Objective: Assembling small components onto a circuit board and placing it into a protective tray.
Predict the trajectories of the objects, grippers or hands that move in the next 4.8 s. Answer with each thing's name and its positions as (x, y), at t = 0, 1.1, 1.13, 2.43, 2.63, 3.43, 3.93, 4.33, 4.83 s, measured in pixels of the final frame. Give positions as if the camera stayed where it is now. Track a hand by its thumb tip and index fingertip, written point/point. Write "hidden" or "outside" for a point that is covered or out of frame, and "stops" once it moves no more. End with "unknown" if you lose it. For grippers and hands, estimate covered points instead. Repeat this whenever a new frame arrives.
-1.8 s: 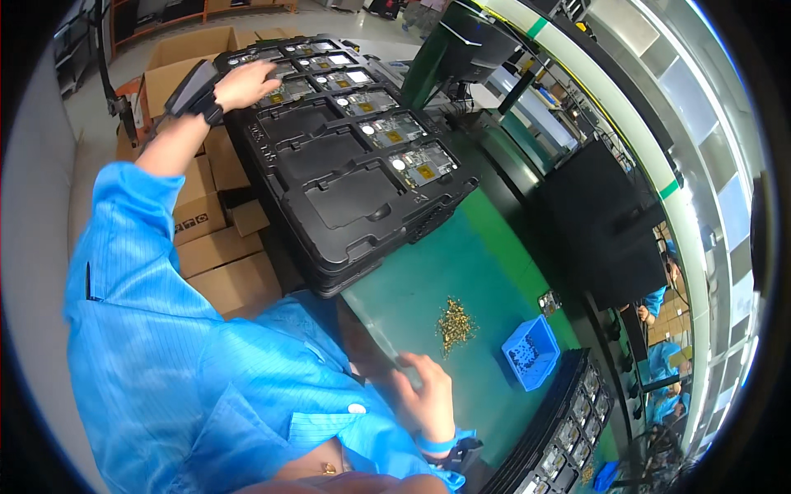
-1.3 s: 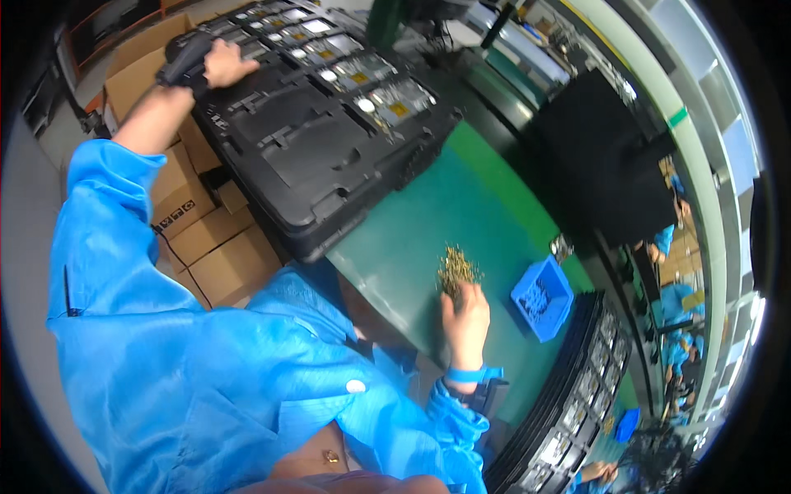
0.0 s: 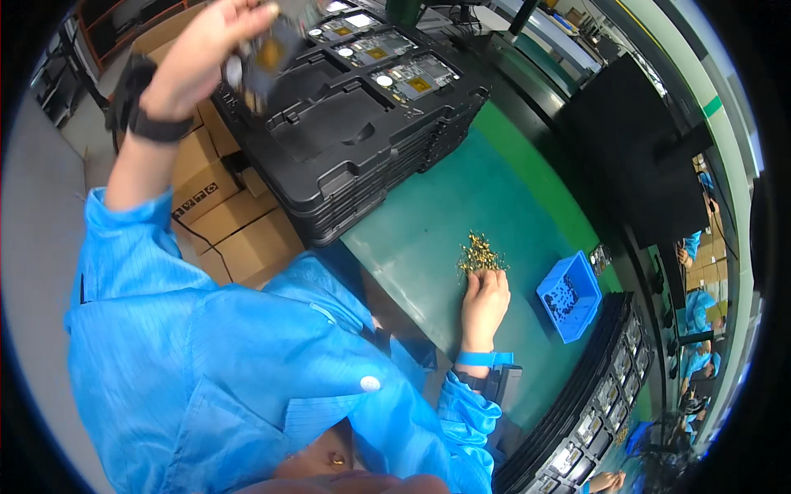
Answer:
dark circuit board with silver shield: (265, 58) (427, 278) (427, 278) (419, 312) (417, 315) (420, 317) (403, 332) (401, 342) (403, 350)
short black wire with gold connector: hidden hidden hidden (456, 301) (449, 304) (459, 309) (450, 318) (450, 326) (452, 330)
left hand: (279, 8)/(287, 5) (423, 272)/(429, 265) (423, 272)/(429, 264) (431, 301)/(435, 301) (429, 306)/(432, 305) (433, 304)/(441, 283) (432, 324)/(439, 309) (431, 327)/(437, 312) (432, 333)/(439, 317)
right hand: (473, 277)/(476, 278) (479, 284)/(482, 285) (480, 285)/(482, 284) (456, 308)/(460, 305) (451, 310)/(455, 307) (456, 312)/(457, 310) (450, 319)/(452, 316) (446, 330)/(452, 326) (447, 332)/(453, 331)

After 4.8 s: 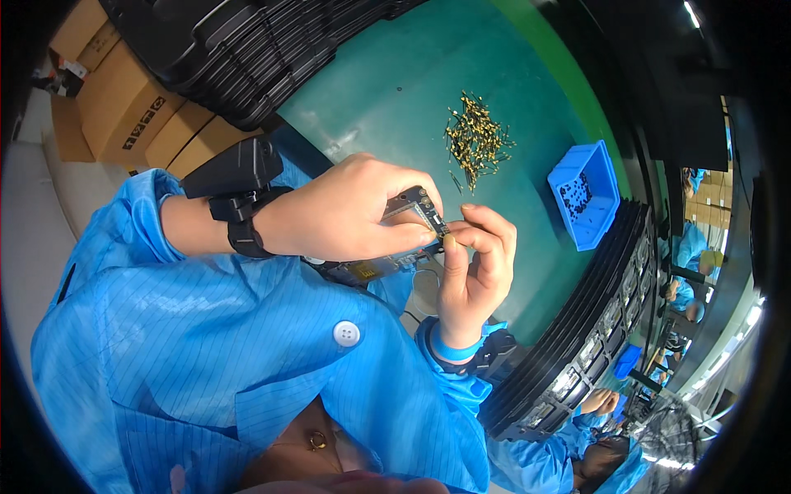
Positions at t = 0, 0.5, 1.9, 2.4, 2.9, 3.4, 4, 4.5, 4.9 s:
dark circuit board with silver shield: (383, 261) (404, 216) (409, 218) (411, 221) (416, 226) (411, 235) (406, 251) (405, 257) (404, 259)
short black wire with gold connector: (447, 233) (448, 232) (452, 235) (453, 236) (455, 243) (451, 254) (441, 274) (441, 280) (441, 281)
left hand: (421, 240)/(429, 216) (422, 240)/(430, 217) (422, 244)/(430, 221) (424, 245)/(433, 222) (422, 251)/(424, 232) (422, 259)/(426, 243) (421, 266)/(436, 255) (417, 274)/(436, 263) (417, 277)/(434, 266)
right hand: (441, 236)/(450, 235) (441, 234)/(452, 234) (443, 236)/(455, 239) (452, 238)/(458, 239) (443, 246)/(458, 246) (438, 258)/(457, 257) (432, 271)/(449, 272) (435, 277)/(447, 274) (435, 279)/(446, 276)

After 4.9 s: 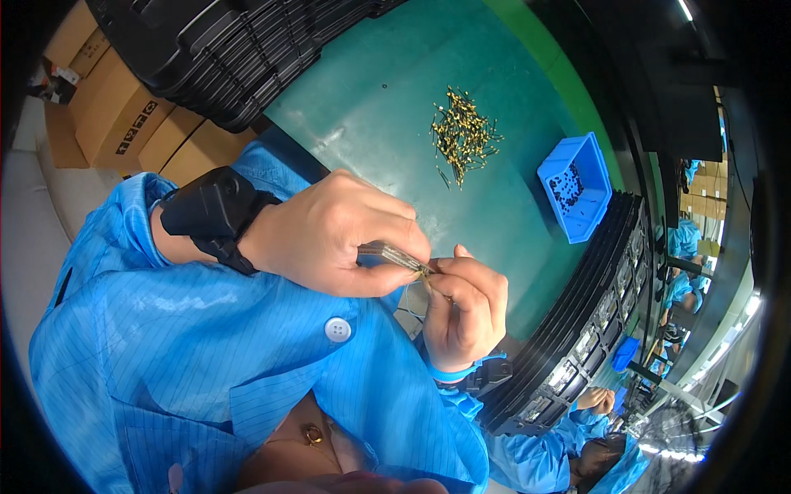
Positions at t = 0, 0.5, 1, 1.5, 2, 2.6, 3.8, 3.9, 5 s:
dark circuit board with silver shield: (388, 254) (381, 260) (372, 284) (363, 293) (360, 288) (393, 219) (365, 250) (365, 250) (377, 257)
short black wire with gold connector: (426, 275) (418, 277) (409, 296) (399, 302) (395, 300) hidden (419, 217) (419, 217) (409, 244)
left hand: (402, 273)/(419, 261) (396, 272)/(409, 264) (385, 292)/(404, 284) (379, 300)/(396, 289) (378, 294)/(395, 285) (432, 191)/(432, 127) (400, 233)/(380, 225) (399, 232)/(381, 223) (392, 242)/(375, 227)
right hand: (421, 274)/(431, 271) (413, 277)/(425, 276) (406, 292)/(414, 298) (396, 313)/(407, 305) (393, 310)/(404, 299) (407, 214)/(429, 184) (430, 224)/(423, 217) (427, 226)/(422, 219) (411, 252)/(419, 242)

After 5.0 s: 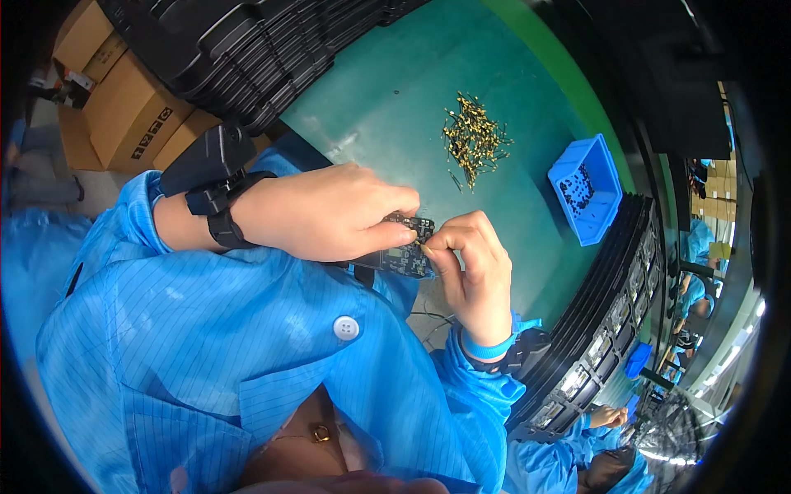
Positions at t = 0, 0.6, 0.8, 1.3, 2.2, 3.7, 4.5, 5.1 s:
dark circuit board with silver shield: (389, 257) (400, 261) (400, 262) (401, 263) (405, 263) (418, 257) (424, 252) (425, 251)
short black wire with gold connector: (421, 245) (425, 251) (425, 250) (426, 251) (429, 250) (433, 256) stops
left hand: (405, 243)/(388, 228) (401, 254)/(387, 236) (401, 253)/(388, 236) (400, 255)/(385, 236) (407, 256)/(394, 238) (404, 261)/(402, 238) stops
right hand: (424, 252)/(431, 242) (433, 270)/(433, 249) (434, 271)/(432, 248) (433, 270)/(434, 248) (436, 272)/(438, 248) (432, 279)/(438, 252) (434, 278)/(440, 253) (438, 275)/(440, 253)

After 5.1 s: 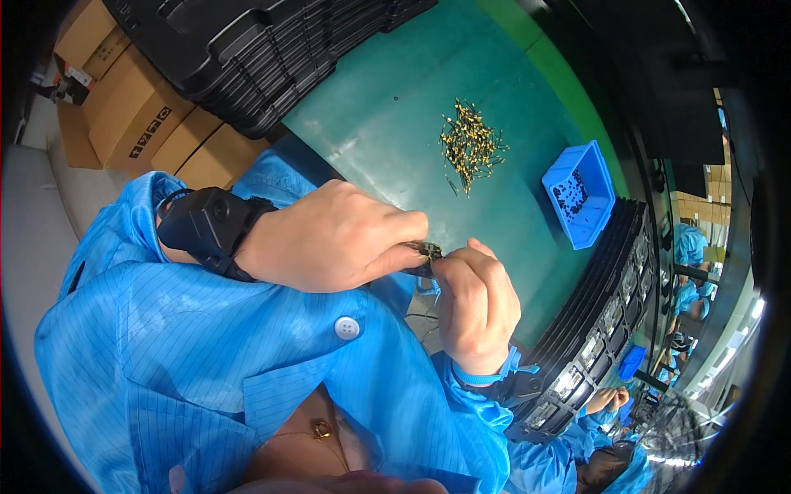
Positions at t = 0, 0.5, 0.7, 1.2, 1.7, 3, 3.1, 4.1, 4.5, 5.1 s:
dark circuit board with silver shield: (423, 253) (423, 254) (424, 258) (427, 260) (426, 262) (422, 270) (423, 271) (423, 277) (420, 277) (417, 285)
short black wire with gold connector: (431, 259) (432, 261) (433, 267) (434, 267) (432, 268) (427, 274) (430, 275) (430, 283) (429, 285) (427, 291)
left hand: (401, 266)/(400, 245) (404, 270)/(398, 245) (405, 273)/(399, 250) (402, 275)/(397, 252) (399, 275)/(399, 253) (401, 280)/(396, 257) (401, 282)/(396, 259) (408, 293)/(401, 269) (408, 295)/(401, 271) (405, 301)/(400, 275)
right hand: (434, 277)/(437, 255) (434, 283)/(439, 258) (432, 282)/(439, 262) (433, 282)/(442, 266) (438, 281)/(444, 267) (434, 289)/(440, 274) (435, 290)/(441, 277) (434, 295)/(442, 286) (433, 295)/(443, 289) (431, 303)/(440, 296)

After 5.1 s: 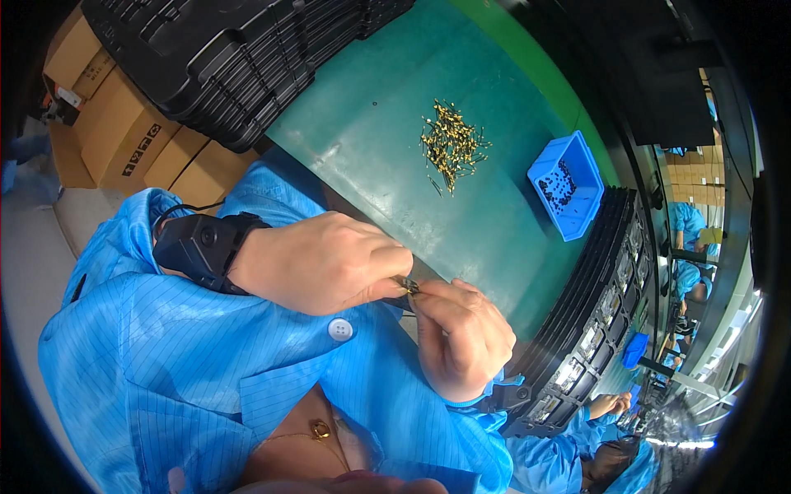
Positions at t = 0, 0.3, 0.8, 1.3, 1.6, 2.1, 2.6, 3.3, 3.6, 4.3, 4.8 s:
dark circuit board with silver shield: (403, 285) (404, 286) (400, 291) (396, 276) (398, 283) (397, 283) (401, 281) (389, 253) (357, 244) (353, 222) (352, 200)
short black wire with gold connector: (412, 290) (412, 291) (410, 292) (416, 282) (416, 275) (419, 264) (413, 254) hidden hidden (423, 200) (436, 185)
left hand: (392, 302)/(386, 276) (389, 301)/(384, 277) (390, 300)/(384, 280) (396, 294)/(382, 272) (400, 287)/(386, 265) (401, 277)/(393, 256) (394, 271)/(390, 252) (417, 228)/(404, 224) (416, 185)/(423, 216) (399, 211)/(387, 236) (399, 181)/(439, 200)
right hand: (417, 302)/(424, 295) (415, 302)/(423, 296) (413, 306)/(422, 296) (417, 289)/(432, 283) (415, 284)/(428, 277) (415, 270)/(423, 262) (410, 258)/(417, 254) (440, 261)/(440, 215) (425, 225)/(452, 186) (418, 224)/(427, 206) (412, 266)/(457, 190)

